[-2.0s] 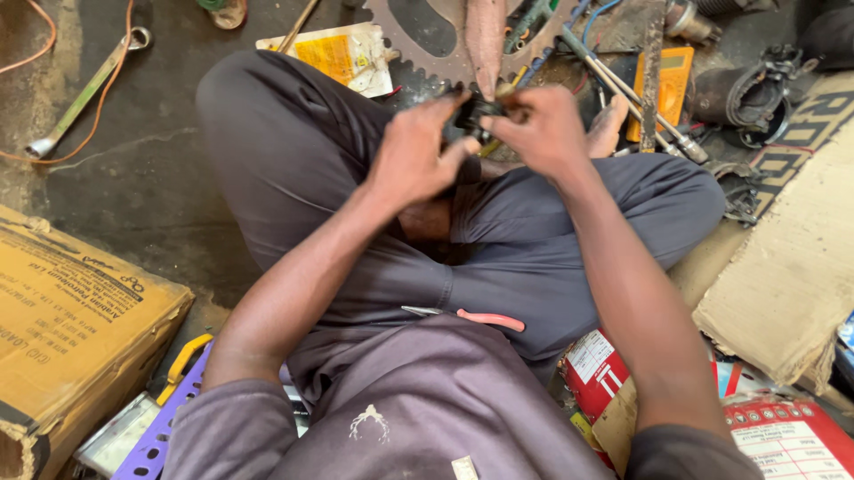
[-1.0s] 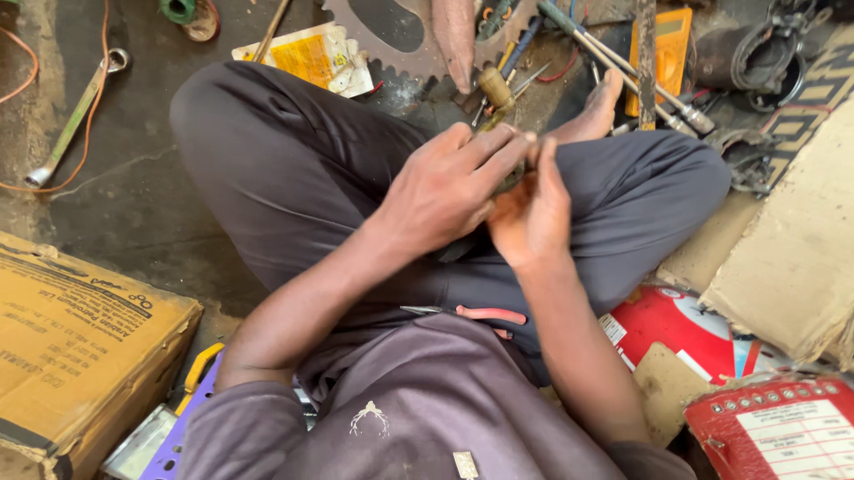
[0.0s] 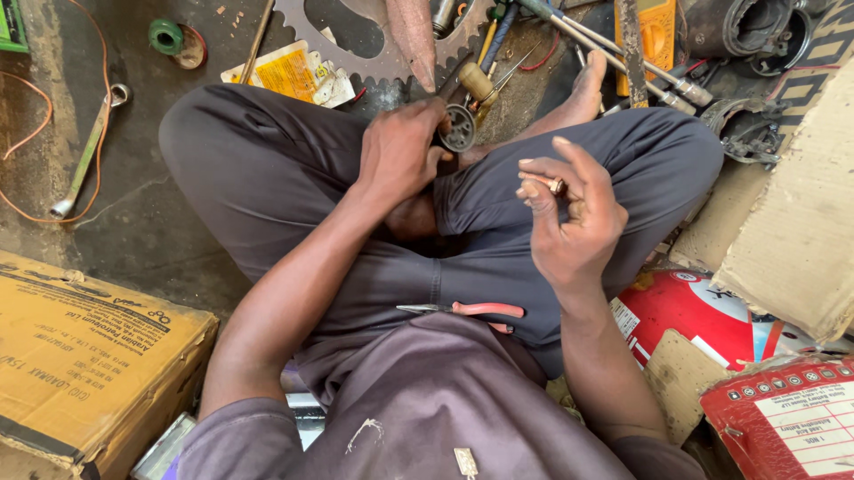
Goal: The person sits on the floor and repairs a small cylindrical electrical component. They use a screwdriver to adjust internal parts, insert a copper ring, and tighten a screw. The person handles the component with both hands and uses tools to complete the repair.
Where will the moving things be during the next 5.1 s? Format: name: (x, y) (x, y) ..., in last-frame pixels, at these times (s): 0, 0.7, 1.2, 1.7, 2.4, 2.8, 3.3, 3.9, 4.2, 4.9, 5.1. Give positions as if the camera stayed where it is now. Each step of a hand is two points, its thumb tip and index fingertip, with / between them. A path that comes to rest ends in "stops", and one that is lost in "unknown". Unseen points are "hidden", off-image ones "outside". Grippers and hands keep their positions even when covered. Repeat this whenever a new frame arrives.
black round solenoid cap: (456, 128) (434, 107) hidden hidden hidden hidden hidden hidden (375, 116) stops
copper contact bolt: (550, 184) (517, 158) (401, 34) hidden hidden hidden hidden hidden hidden hidden (530, 27)
left hand: (443, 155)/(439, 122) (443, 147)/(430, 126) (395, 68)/outside (394, 65)/outside (397, 62)/outside (398, 51)/outside (399, 60)/outside (393, 56)/outside (407, 81)/outside (413, 81)/outside (414, 81)/outside
right hand: (532, 178)/(563, 140) (509, 163)/(548, 143) (405, 27)/(397, 11) (414, 25)/(393, 6) (413, 19)/(388, 8) (405, 6)/outside (413, 11)/outside (399, 22)/(366, 0) (418, 44)/(385, 5) (518, 6)/outside (553, 26)/outside

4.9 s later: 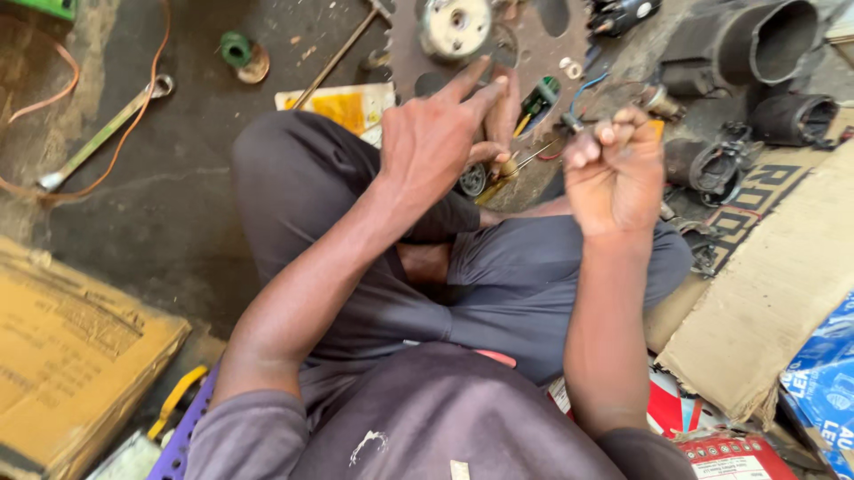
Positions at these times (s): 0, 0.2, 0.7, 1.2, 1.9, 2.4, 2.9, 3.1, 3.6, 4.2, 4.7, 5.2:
copper contact bolt: hidden (597, 151) hidden hidden hidden hidden (567, 154) (565, 160) (513, 118) (490, 122) hidden hidden
left hand: (494, 161)/(494, 86) (496, 162)/(494, 82) (470, 132)/(487, 84) (476, 119)/(484, 82) (467, 123)/(486, 81) (461, 128)/(484, 82) (495, 165)/(488, 83) (494, 166)/(487, 82) (484, 162)/(485, 84) (485, 159)/(486, 88) (484, 156)/(484, 90) (470, 131)/(482, 88)
right hand: (602, 137)/(613, 118) (616, 157)/(617, 135) (506, 124)/(500, 107) (511, 139)/(503, 122) (497, 127)/(483, 101) (491, 127)/(478, 107) (583, 151)/(579, 138) (580, 159)/(570, 152) (510, 121)/(518, 99) (491, 123)/(494, 110) (507, 127)/(501, 121) (513, 129)/(504, 122)

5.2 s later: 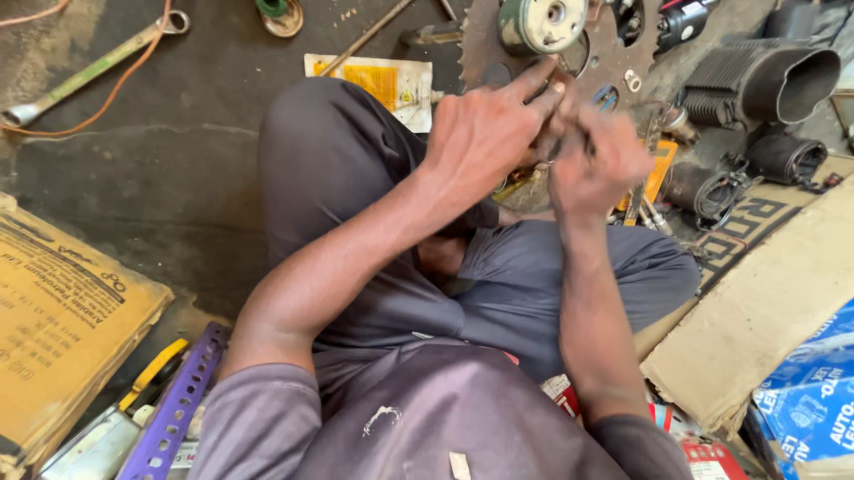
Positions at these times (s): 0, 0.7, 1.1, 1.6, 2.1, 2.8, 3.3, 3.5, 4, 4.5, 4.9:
copper contact bolt: hidden hidden hidden hidden hidden hidden hidden hidden hidden (645, 222) (582, 206)
left hand: (525, 135)/(550, 94) (527, 132)/(550, 105) (530, 141)/(554, 95) (533, 170)/(557, 99) (537, 173)/(560, 98) (525, 140)/(555, 104) (525, 143)/(547, 108) (544, 139)/(553, 106) (535, 181)/(553, 104) (531, 180)/(564, 101) (533, 184)/(571, 98)
right hand: (572, 142)/(567, 133) (562, 141)/(557, 132) (561, 139)/(559, 126) (616, 175)/(626, 161) (627, 158)/(623, 149) (568, 143)/(566, 134) (567, 149)/(561, 142) (567, 141)/(559, 128) (580, 172)/(575, 164) (658, 225)/(646, 216) (588, 211)/(594, 198)

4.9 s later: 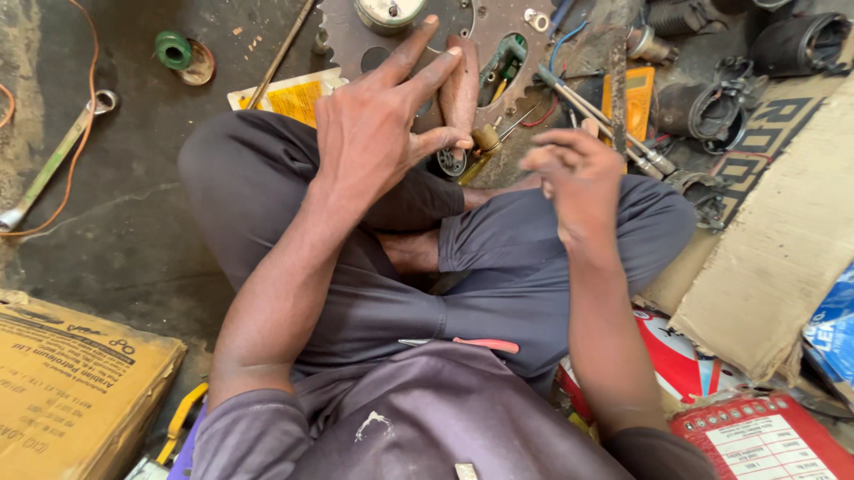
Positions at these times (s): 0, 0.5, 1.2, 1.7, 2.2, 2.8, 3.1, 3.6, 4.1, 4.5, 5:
black round solenoid cap: (451, 160) (451, 160) (458, 163) (423, 225) (422, 213) (427, 202) (425, 205) (429, 206) (428, 209) (429, 209) (439, 214)
copper contact bolt: (527, 151) (472, 154) (468, 164) (464, 172) (453, 196) (436, 230) (425, 224) (418, 220) (423, 224) stops
left hand: (455, 148)/(450, 51) (459, 128)/(446, 48) (436, 181)/(435, 154) (393, 180)/(436, 189) (372, 184)/(428, 169) (399, 191)/(410, 144) (396, 188)/(408, 141) (398, 188)/(406, 141) (397, 190)/(404, 145) (395, 195)/(402, 143) (397, 202)/(431, 166)
right hand: (535, 154)/(537, 139) (490, 149)/(496, 125) (462, 187)/(480, 148) (532, 172)/(556, 144) (459, 159)/(473, 147) (441, 236)/(445, 226) (427, 236)/(431, 215) (420, 233)/(422, 220) (419, 232)/(439, 205) (422, 218)/(447, 173) (425, 247)/(441, 184)

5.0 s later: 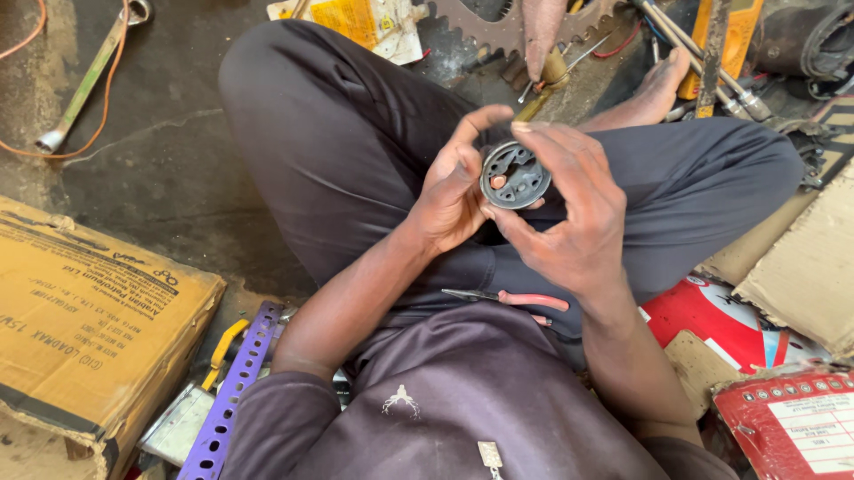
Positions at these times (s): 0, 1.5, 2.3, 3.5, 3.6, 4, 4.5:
black round solenoid cap: (515, 175) (556, 214) (551, 200) (489, 153) (491, 151) (493, 151) (499, 156)
copper contact bolt: (498, 183) hidden (526, 199) (475, 160) (477, 158) (480, 158) (484, 162)
copper contact bolt: hidden hidden hidden (562, 137) (546, 161) (510, 145) (515, 150)
left hand: (466, 157)/(504, 114) (504, 190)/(524, 191) (491, 193)/(521, 137) (478, 168)/(478, 115) (481, 167)/(481, 117) (480, 169)/(479, 117) (483, 174)/(485, 121)
right hand: (494, 214)/(527, 139) (511, 237)/(568, 204) (520, 214)/(584, 170) (581, 146)/(583, 140) (570, 177)/(571, 166) (522, 149)/(527, 149) (525, 156)/(526, 147)

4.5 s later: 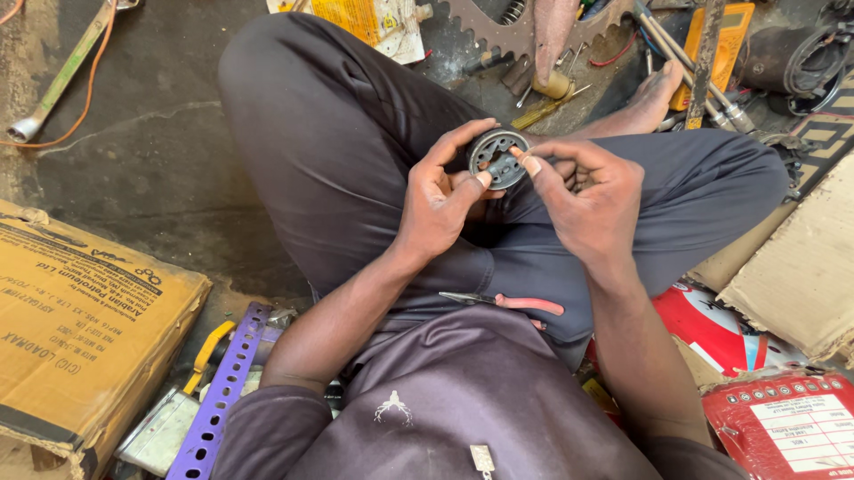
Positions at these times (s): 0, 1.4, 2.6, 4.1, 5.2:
black round solenoid cap: (500, 159) (499, 199) (497, 260) (508, 247) (494, 228)
copper contact bolt: (484, 164) hidden (533, 256) (497, 253) (478, 221)
copper contact bolt: (518, 153) (514, 196) (534, 239) (530, 254) (508, 226)
left hand: (484, 176)/(488, 122) (500, 207)/(507, 161) (489, 276)/(500, 243) (505, 255)/(516, 273) (489, 239)/(498, 243)
right hand: (528, 159)/(529, 151) (521, 173)/(522, 163) (537, 257)/(556, 239) unknown

